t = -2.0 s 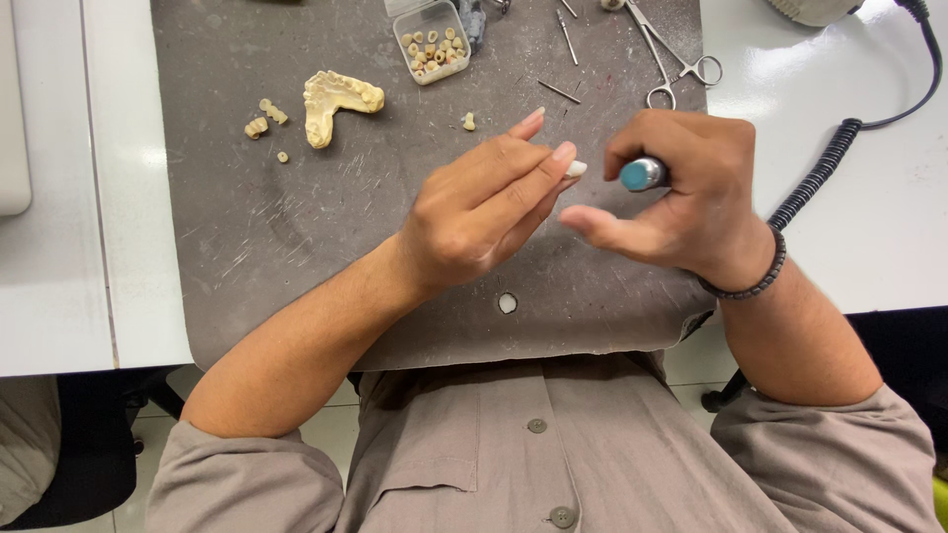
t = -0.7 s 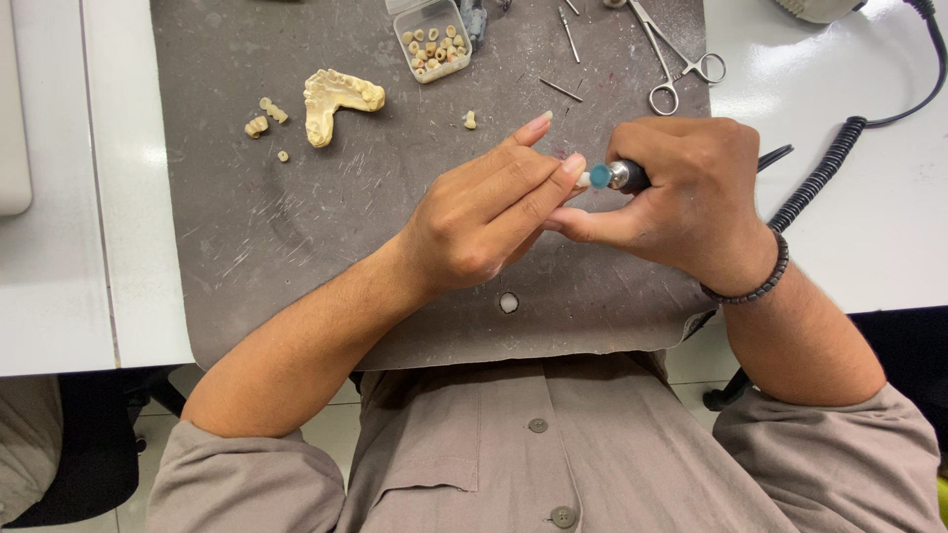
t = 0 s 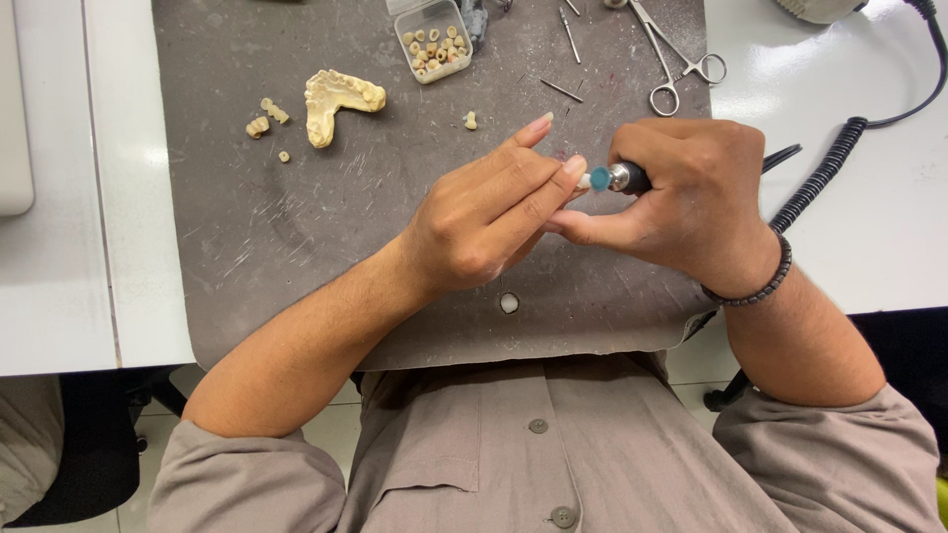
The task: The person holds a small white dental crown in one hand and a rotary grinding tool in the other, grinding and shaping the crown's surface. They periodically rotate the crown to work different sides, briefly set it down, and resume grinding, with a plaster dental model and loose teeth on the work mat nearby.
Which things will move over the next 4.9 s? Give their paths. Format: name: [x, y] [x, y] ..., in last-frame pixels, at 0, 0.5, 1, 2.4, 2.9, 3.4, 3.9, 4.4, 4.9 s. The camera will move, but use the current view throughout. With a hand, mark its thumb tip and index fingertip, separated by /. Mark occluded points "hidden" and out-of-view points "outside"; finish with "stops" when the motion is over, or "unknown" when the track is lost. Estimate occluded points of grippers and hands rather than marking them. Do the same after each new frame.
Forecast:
small white dental crown: [585, 181] [584, 183] [587, 186] [587, 183] [590, 191] [590, 197] [580, 153] [575, 136] [583, 152]
rotary grinding handpiece with blue disc: [633, 178] [631, 179] [633, 180] [640, 172] [634, 184] [633, 187] [671, 181] [662, 191] [672, 171]
left hand: [572, 208]/[582, 163] [569, 204]/[585, 164] [570, 205]/[581, 169] [574, 213]/[580, 166] [574, 220]/[584, 179] [571, 219]/[586, 180] [561, 165]/[579, 138] [559, 163]/[573, 129] [570, 173]/[582, 140]
right hand: [553, 215]/[651, 190] [555, 219]/[647, 193] [554, 209]/[651, 191] [556, 221]/[655, 188] [556, 223]/[654, 202] [550, 221]/[646, 201] [588, 165]/[599, 144] [581, 154]/[593, 143] [572, 205]/[637, 176]

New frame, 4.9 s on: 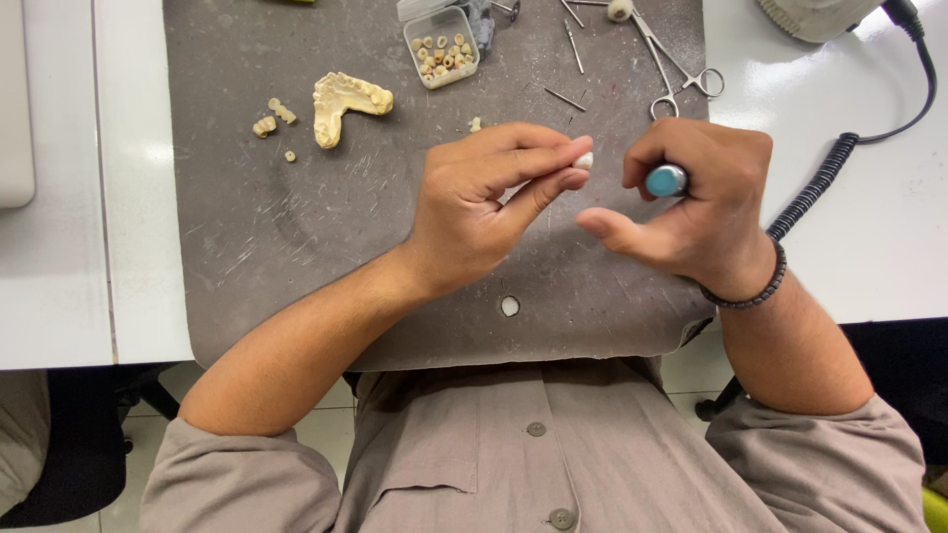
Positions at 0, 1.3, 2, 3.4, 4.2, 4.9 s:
small white dental crown: [585, 160] [592, 186] [592, 187] [590, 186] [578, 163] [589, 190]
rotary grinding handpiece with blue disc: [671, 181] [634, 187] [634, 183] [631, 187] [679, 188] [641, 183]
left hand: [571, 180]/[584, 148] [574, 197]/[591, 173] [574, 198]/[591, 173] [568, 195]/[587, 171] [571, 183]/[577, 155] [574, 203]/[585, 178]
right hand: [572, 211]/[636, 185] [554, 213]/[648, 197] [551, 215]/[647, 199] [548, 215]/[640, 200] [595, 166]/[603, 153] [557, 223]/[641, 190]

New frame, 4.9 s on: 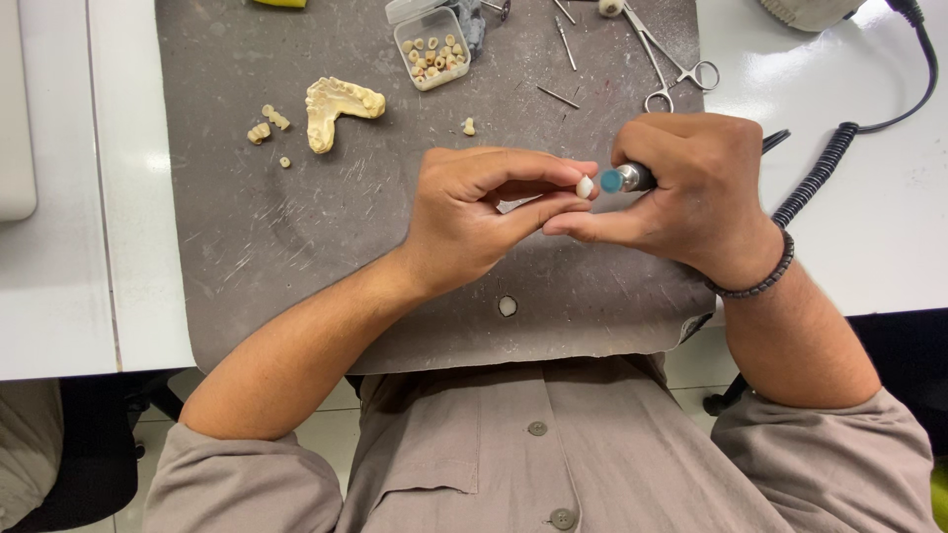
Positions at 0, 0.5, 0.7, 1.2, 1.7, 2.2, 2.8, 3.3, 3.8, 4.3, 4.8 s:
rotary grinding handpiece with blue disc: [638, 178] [623, 188] [629, 182] [627, 183] [629, 176] [622, 187] [639, 176] [627, 180] stops

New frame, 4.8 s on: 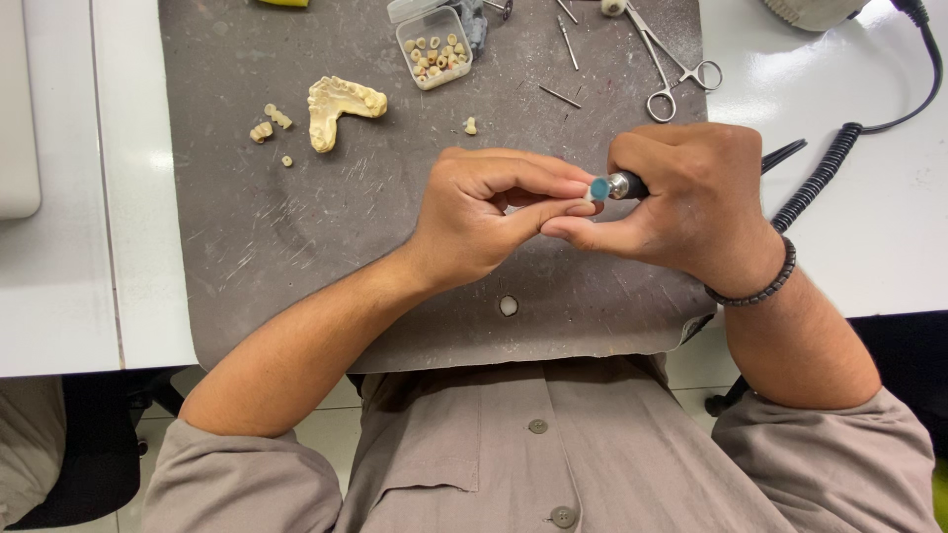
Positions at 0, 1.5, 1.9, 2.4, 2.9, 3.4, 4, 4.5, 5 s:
small white dental crown: [588, 195] [589, 181] [586, 183] [585, 184] [589, 183] [583, 177] [580, 183] stops
rotary grinding handpiece with blue disc: [628, 185] [637, 172] [629, 180] [626, 180] [630, 175] [645, 171] [621, 185] stops
left hand: [570, 206]/[580, 191] [572, 193]/[588, 171] [572, 194]/[584, 174] [570, 193]/[580, 176] [571, 194]/[581, 177] [567, 193]/[580, 168] [567, 194]/[580, 180] stops
right hand: [552, 214]/[648, 195] [556, 217]/[647, 190] [545, 218]/[638, 199] [545, 218]/[638, 198] [547, 216]/[646, 190] [551, 211]/[646, 183] [543, 217]/[627, 199] stops

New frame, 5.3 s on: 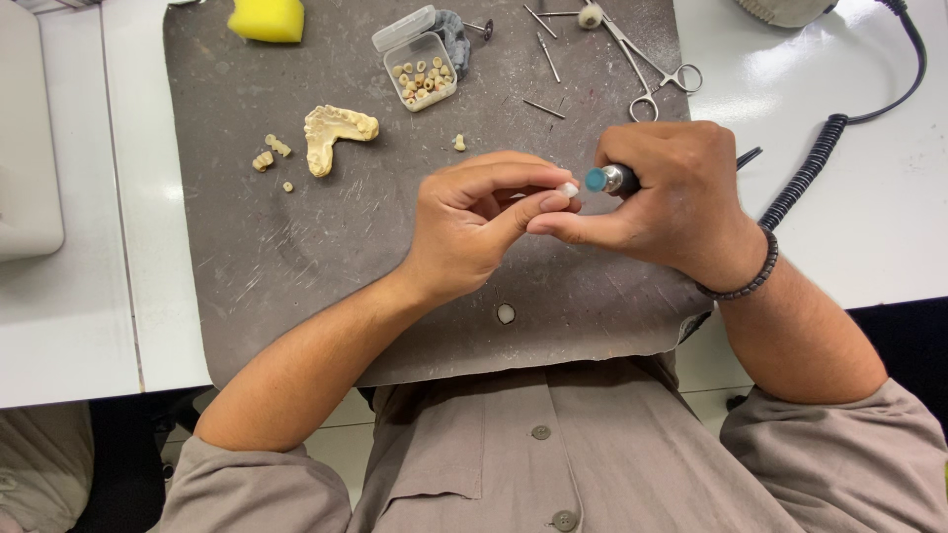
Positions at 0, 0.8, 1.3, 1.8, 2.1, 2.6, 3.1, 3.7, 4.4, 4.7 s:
small white dental crown: [569, 190] [530, 130] [568, 178] [563, 178] [565, 179] [568, 179] [568, 183] [575, 191] [573, 210] [573, 211]
rotary grinding handpiece with blue disc: [622, 179] [639, 117] [614, 164] [606, 174] [608, 178] [616, 171] [612, 176] [627, 175] [614, 192] [616, 190]
left hand: [553, 202]/[566, 183] [521, 151]/[532, 115] [547, 192]/[568, 163] [543, 191]/[563, 164] [544, 192]/[564, 166] [547, 192]/[568, 168] [547, 197]/[567, 171] [556, 200]/[575, 185] [553, 213]/[571, 200] [555, 215]/[570, 201]
right hand: [538, 225]/[624, 191] [581, 130]/[604, 108] [541, 211]/[629, 175] [542, 213]/[628, 185] [534, 214]/[614, 182] [546, 215]/[641, 184] [545, 213]/[634, 186] [551, 219]/[631, 178] [547, 234]/[634, 197] [545, 235]/[635, 194]

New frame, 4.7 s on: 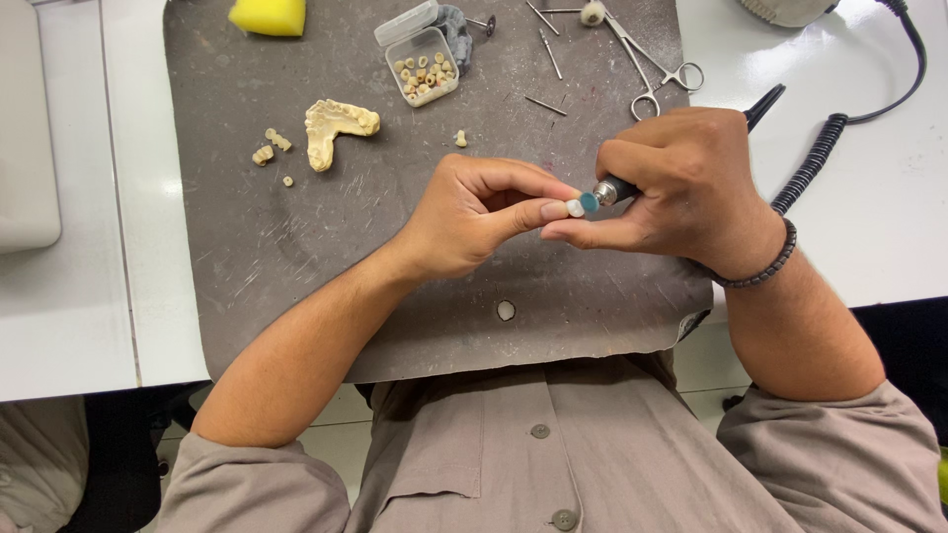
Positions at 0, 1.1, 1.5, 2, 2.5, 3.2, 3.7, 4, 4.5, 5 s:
small white dental crown: [575, 209] [576, 214] [578, 215] [576, 215] [575, 216] [560, 168] [572, 182] stops
rotary grinding handpiece with blue disc: [618, 188] [619, 199] [621, 197] [616, 199] [615, 201] [653, 202] [623, 171] [614, 176] [617, 178] [625, 173]
left hand: [556, 212]/[571, 199] [558, 215]/[573, 205] [556, 217]/[575, 205] [557, 216]/[572, 205] [558, 218]/[574, 207] [542, 186]/[557, 163] [550, 193]/[564, 176] stops
right hand: [546, 232]/[637, 192] [554, 236]/[637, 203] [556, 235]/[643, 201] [554, 237]/[637, 202] [553, 236]/[639, 202] [576, 167]/[583, 157] [550, 210]/[643, 182] [537, 211]/[638, 187] [544, 212]/[634, 185] [551, 212]/[631, 178]

